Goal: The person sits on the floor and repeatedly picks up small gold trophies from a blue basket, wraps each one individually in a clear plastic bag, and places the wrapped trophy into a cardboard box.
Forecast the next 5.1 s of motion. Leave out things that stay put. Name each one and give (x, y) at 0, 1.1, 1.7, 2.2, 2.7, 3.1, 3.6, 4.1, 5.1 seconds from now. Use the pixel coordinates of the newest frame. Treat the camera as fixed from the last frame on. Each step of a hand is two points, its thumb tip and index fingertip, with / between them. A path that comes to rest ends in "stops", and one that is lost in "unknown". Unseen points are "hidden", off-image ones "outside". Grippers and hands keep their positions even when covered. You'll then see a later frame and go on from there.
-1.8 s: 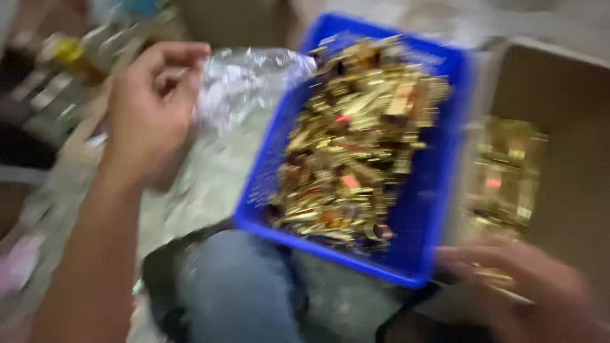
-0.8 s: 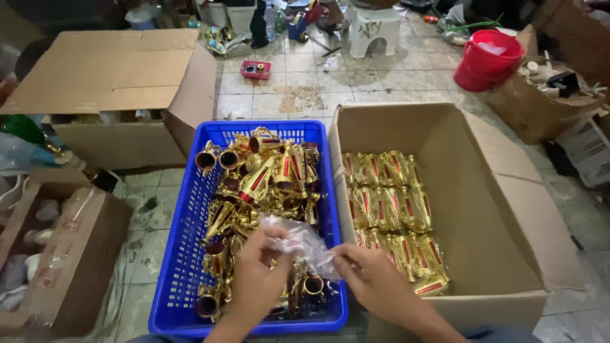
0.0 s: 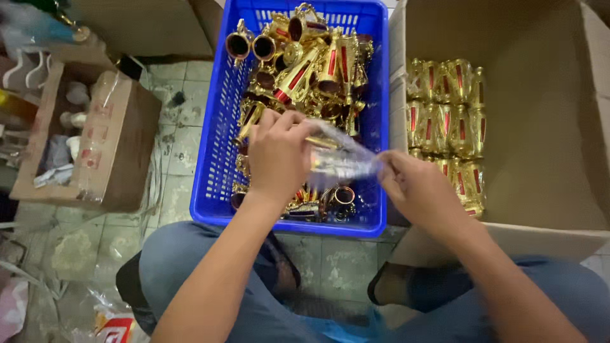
clear plastic bag: (341, 157) (265, 112) (251, 104) (221, 79) (195, 59) (189, 63) (205, 82) (356, 176) (366, 169)
small gold trophy with red stripe: hidden hidden hidden hidden hidden (279, 131) (398, 138) (380, 203) (383, 201)
left hand: (306, 139)/(317, 134) (220, 114)/(233, 89) (195, 104)/(207, 83) (163, 91)/(167, 69) (149, 76)/(153, 53) (149, 85)/(150, 57) (167, 103)/(165, 74) (326, 177)/(339, 150) (321, 187)/(344, 144)

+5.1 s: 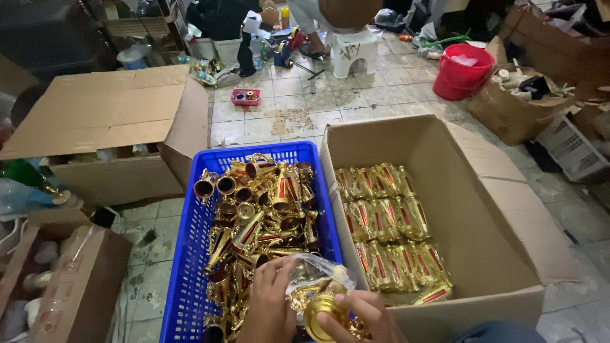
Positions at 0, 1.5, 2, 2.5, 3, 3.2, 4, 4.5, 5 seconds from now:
clear plastic bag: (319, 278) (311, 286) (318, 300) (327, 315) (319, 301) (320, 303) (322, 316) (316, 315) (325, 304)
small gold trophy with red stripe: (326, 310) (308, 284) (316, 307) (318, 328) (315, 330) (319, 328) (317, 330) (312, 333) (322, 327)
left hand: (283, 305)/(295, 260) (274, 276)/(261, 246) (309, 295)/(304, 265) (317, 304)/(315, 280) (315, 296)/(300, 255) (321, 310)/(303, 260) (332, 307)/(320, 269) (321, 311)/(295, 257) (319, 307)/(315, 261)
right hand: (316, 340)/(317, 313) (320, 272)/(324, 261) (321, 287)/(319, 265) (317, 303)/(304, 289) (305, 306)/(298, 297) (313, 304)/(310, 305) (321, 307)/(310, 302) (317, 331)/(309, 305) (324, 311)/(310, 305)

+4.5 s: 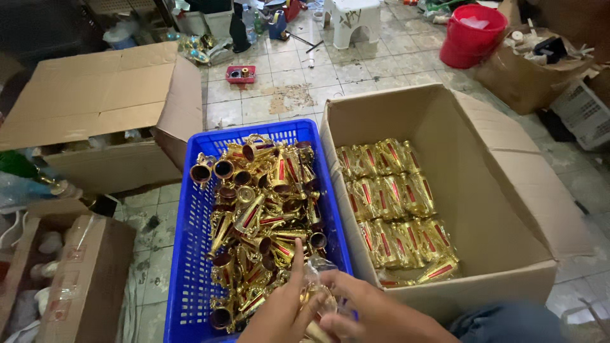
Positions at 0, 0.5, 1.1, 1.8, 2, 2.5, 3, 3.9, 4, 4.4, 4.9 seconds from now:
clear plastic bag: (321, 297) (330, 286) (329, 271) (335, 308) (342, 316) (334, 297) (315, 299) (307, 283) (318, 283) (336, 295) (351, 296)
small gold trophy with red stripe: (317, 314) (328, 309) (311, 297) (325, 331) (319, 338) (315, 322) (293, 326) (303, 290) (317, 289) (336, 300) (347, 301)
left hand: (326, 293)/(298, 238) (325, 289)/(318, 243) (308, 271)/(275, 219) (336, 312)/(318, 264) (330, 314)/(324, 306) (323, 285)/(313, 297) (294, 277)/(290, 294) (284, 281)/(294, 266) (299, 289)/(302, 276) (318, 298)/(316, 293) (315, 297)/(365, 327)
right hand: (322, 313)/(314, 287) (329, 293)/(315, 288) (395, 227)/(392, 227) (338, 266)/(337, 263) (348, 260)/(341, 241) (357, 283)/(352, 273) (354, 276)/(331, 260) (345, 288)/(352, 298) (352, 273)/(365, 287) (363, 280)/(380, 294) (380, 281)/(406, 292)

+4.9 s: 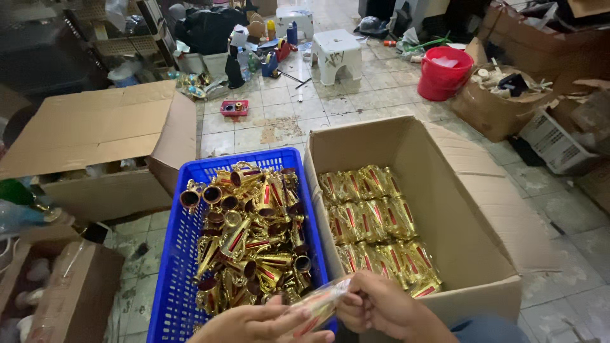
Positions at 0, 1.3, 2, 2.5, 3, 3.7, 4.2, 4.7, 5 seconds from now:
clear plastic bag: (316, 307) (314, 297) (297, 305) (287, 285) (285, 289) (308, 303) (304, 307) (289, 287) (292, 304)
small gold trophy with red stripe: (313, 312) (312, 301) (296, 308) (283, 283) (284, 288) (305, 309) (302, 313) (288, 299) (288, 310)
left hand: (285, 309)/(326, 333) (288, 306)/(307, 281) (283, 308)/(273, 321) (299, 286)/(314, 298) (322, 308)/(316, 325) (320, 292)/(316, 299) (314, 278)/(310, 300) (289, 279)/(294, 279) (299, 278)/(299, 295)
right hand: (345, 292)/(367, 302) (332, 275)/(345, 290) (317, 280)/(322, 298) (305, 299)/(295, 316) (312, 318)/(307, 326) (341, 272)/(345, 277) (316, 282)/(316, 272) (294, 281)/(292, 265) (301, 274)/(304, 268)

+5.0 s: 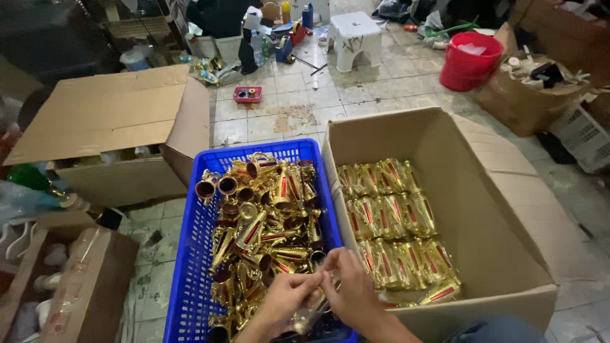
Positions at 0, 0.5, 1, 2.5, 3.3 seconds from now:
clear plastic bag: (313, 305) (317, 301) (314, 296) (323, 307) (330, 290)
small gold trophy with red stripe: (309, 311) hidden hidden (323, 310) (328, 294)
left hand: (321, 278)/(321, 296) (322, 272)/(324, 272) (317, 274)/(314, 274) (325, 292)/(323, 294) (313, 274)/(313, 276)
right hand: (323, 274)/(326, 268) (322, 276)/(322, 270) (321, 275)/(318, 268) (331, 302)/(340, 308) (351, 269)/(331, 275)

